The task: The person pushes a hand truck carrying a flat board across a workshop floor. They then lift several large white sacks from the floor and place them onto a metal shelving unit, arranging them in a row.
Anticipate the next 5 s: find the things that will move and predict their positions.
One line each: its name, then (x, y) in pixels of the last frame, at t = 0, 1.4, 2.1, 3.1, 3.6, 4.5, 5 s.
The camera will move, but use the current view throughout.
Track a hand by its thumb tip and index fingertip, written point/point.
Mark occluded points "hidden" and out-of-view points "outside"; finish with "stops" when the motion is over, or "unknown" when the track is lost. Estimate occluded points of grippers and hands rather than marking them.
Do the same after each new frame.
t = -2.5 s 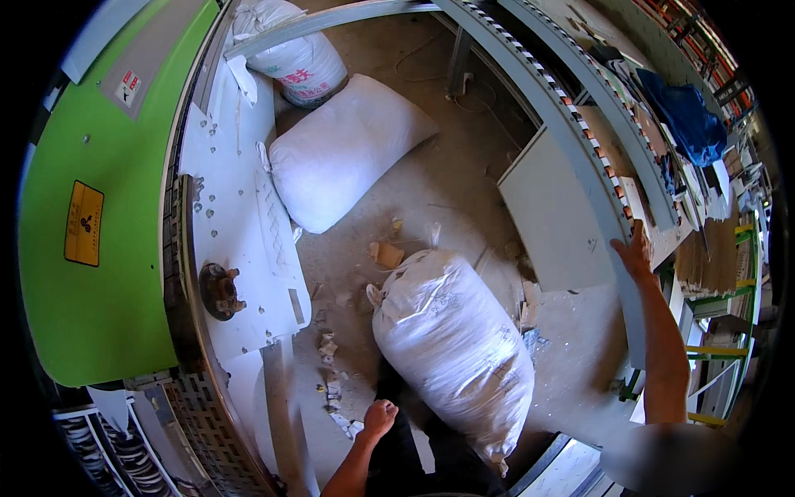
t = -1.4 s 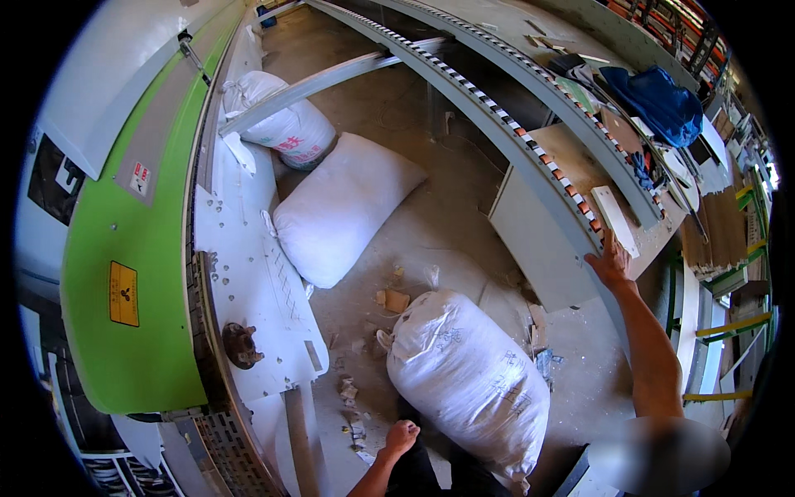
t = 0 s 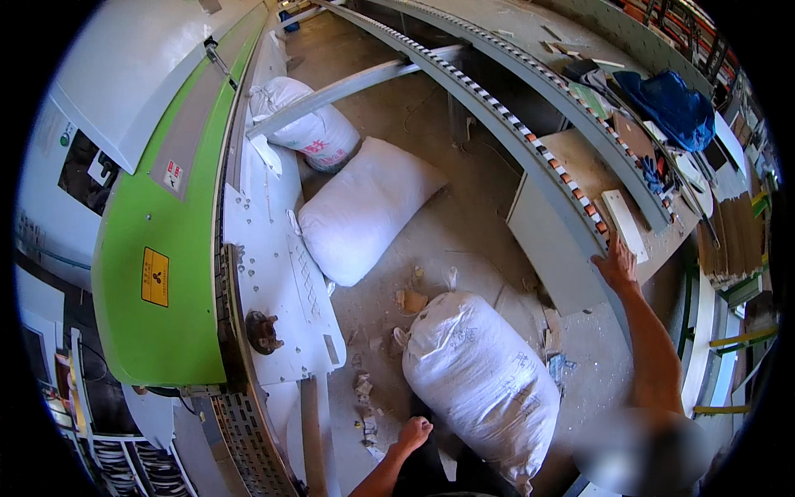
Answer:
left hand: (432, 425)/(427, 426) (436, 329)/(424, 312) (476, 331)/(472, 315) (385, 424)/(381, 416) (426, 381)/(424, 372) (443, 406)/(439, 403) (418, 413)/(415, 411)
right hand: (595, 259)/(610, 234) (594, 260)/(608, 240) (589, 258)/(602, 240) (522, 409)/(536, 398) outside outside outside

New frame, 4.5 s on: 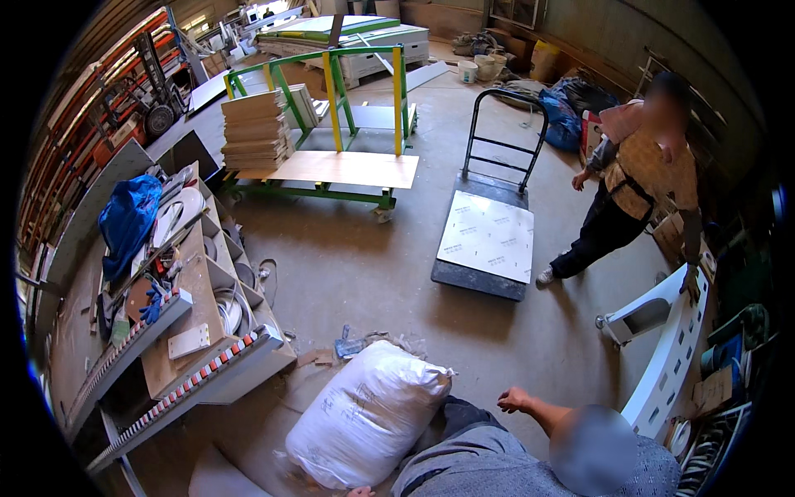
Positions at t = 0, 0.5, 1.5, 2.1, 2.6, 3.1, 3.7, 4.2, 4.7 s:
left hand: (369, 476)/(369, 477) (378, 494)/(380, 495) (396, 494)/(399, 496) (405, 495)/(408, 495) outside outside outside outside outside
right hand: (496, 404)/(496, 403) (490, 400)/(491, 400) (479, 385)/(480, 386) (326, 381)/(314, 365) (203, 380)/(179, 364) (203, 369)/(194, 349) (207, 372)/(190, 353) (211, 371)/(197, 349) (235, 359)/(223, 338)

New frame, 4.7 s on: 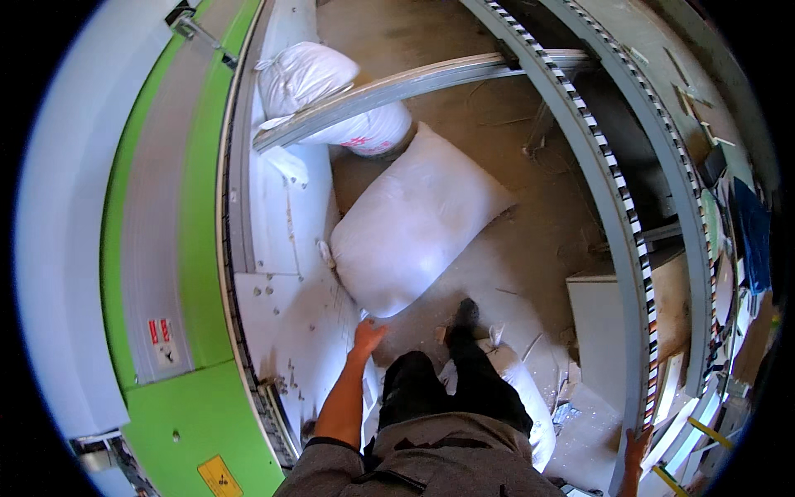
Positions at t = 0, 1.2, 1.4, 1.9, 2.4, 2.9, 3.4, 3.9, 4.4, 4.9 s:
plain white sack: (412, 221) (412, 221) (412, 221) (412, 222) (417, 224) (418, 217) (443, 209) (501, 176) (511, 182) (506, 171)
left hand: (387, 325)/(372, 320) (350, 289)/(352, 299) (347, 283)/(352, 292) (337, 289)/(336, 301) (346, 285)/(331, 294) (333, 279)/(338, 288) (347, 237)/(353, 246) (456, 112)/(450, 117) (451, 252)/(442, 242) (391, 267)/(377, 257)
right hand: (628, 436)/(647, 423) (495, 226)/(502, 221) (469, 189)/(480, 180) (423, 149)/(437, 153) (419, 147)/(433, 143) (431, 141)/(444, 140) (532, 174)/(537, 184) (600, 238)/(599, 245) (582, 235)/(586, 240) (515, 261)/(512, 263)

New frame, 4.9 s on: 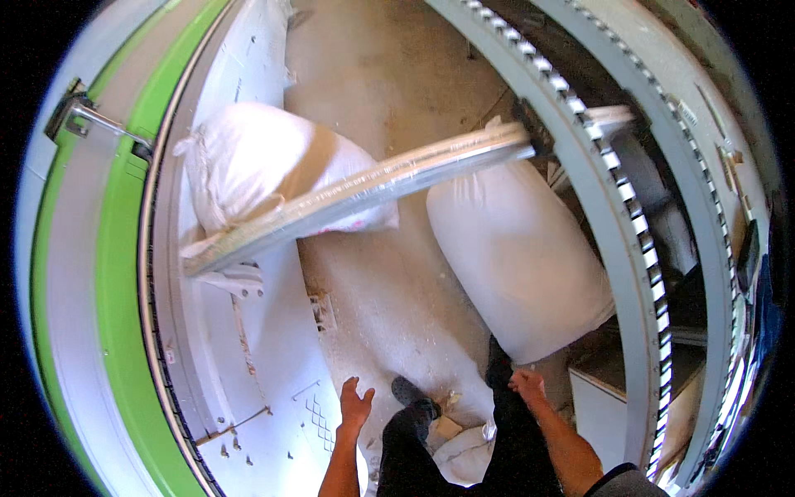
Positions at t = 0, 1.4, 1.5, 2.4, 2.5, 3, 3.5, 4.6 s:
plain white sack: (519, 255) (519, 255) (519, 255) (519, 255) (519, 255) (490, 224) (496, 238) (518, 304)
left hand: (371, 391)/(355, 378) (236, 204)/(216, 220) (233, 205)/(215, 220) (371, 215)/(371, 178) (374, 221)/(367, 189) (371, 217)/(377, 196) (358, 221)/(374, 194) (383, 346)/(379, 313)
right hand: (516, 376)/(512, 375) (540, 236)/(540, 231) (550, 213)/(550, 209) (476, 255)/(484, 255) (481, 242)/(492, 242) (487, 151)/(505, 148) (471, 150)/(481, 155) (509, 290)/(501, 293)

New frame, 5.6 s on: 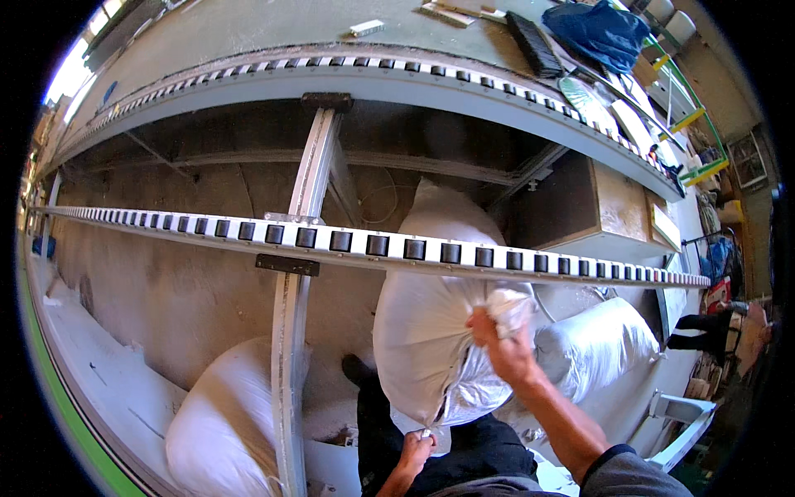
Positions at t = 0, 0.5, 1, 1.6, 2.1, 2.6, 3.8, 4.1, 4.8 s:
plain white sack: (447, 317) (448, 319) (467, 254) (441, 244) (433, 252) (445, 224) (422, 204) (419, 204) (353, 307)
left hand: (431, 442)/(435, 443) (389, 389)/(395, 396) (409, 296)/(414, 298) (377, 291)/(383, 298) (341, 308)/(329, 301) (326, 224)/(315, 228) (324, 296)/(305, 282) (295, 413)/(276, 407) (243, 488)/outside
right hand: (477, 311)/(474, 323) (494, 335)/(496, 323) (508, 282)/(518, 252) (506, 241)/(526, 234) (501, 226)/(497, 224) (536, 210)/(552, 207) (477, 177)/(491, 177) (489, 172)/(493, 162) (249, 233)/(251, 225)

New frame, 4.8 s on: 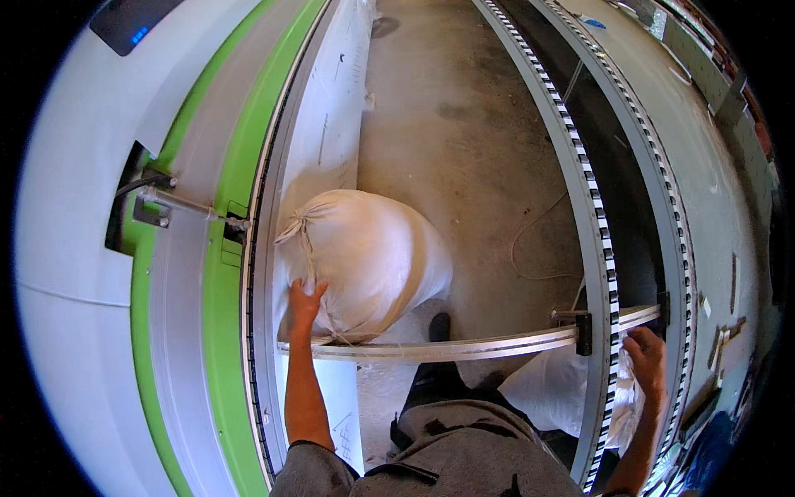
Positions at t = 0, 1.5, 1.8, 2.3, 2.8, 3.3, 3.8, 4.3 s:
white sack with red print: (363, 263) (363, 263) (359, 263) (361, 256) (367, 256) (400, 221) (444, 229) (441, 224)
left hand: (324, 285)/(298, 279) (309, 266)/(287, 265) (308, 246)/(292, 236) (317, 226)/(297, 221) (329, 218)/(306, 220) (369, 165)/(358, 156) (419, 148)/(409, 159) (421, 142)/(416, 155)
right hand: (628, 342)/(628, 337) (477, 349)/(479, 347) (359, 340)/(369, 342) (348, 343)/(336, 335) (358, 340)/(353, 330) (398, 284)/(397, 268) (482, 293)/(470, 280) (567, 240)/(562, 244)

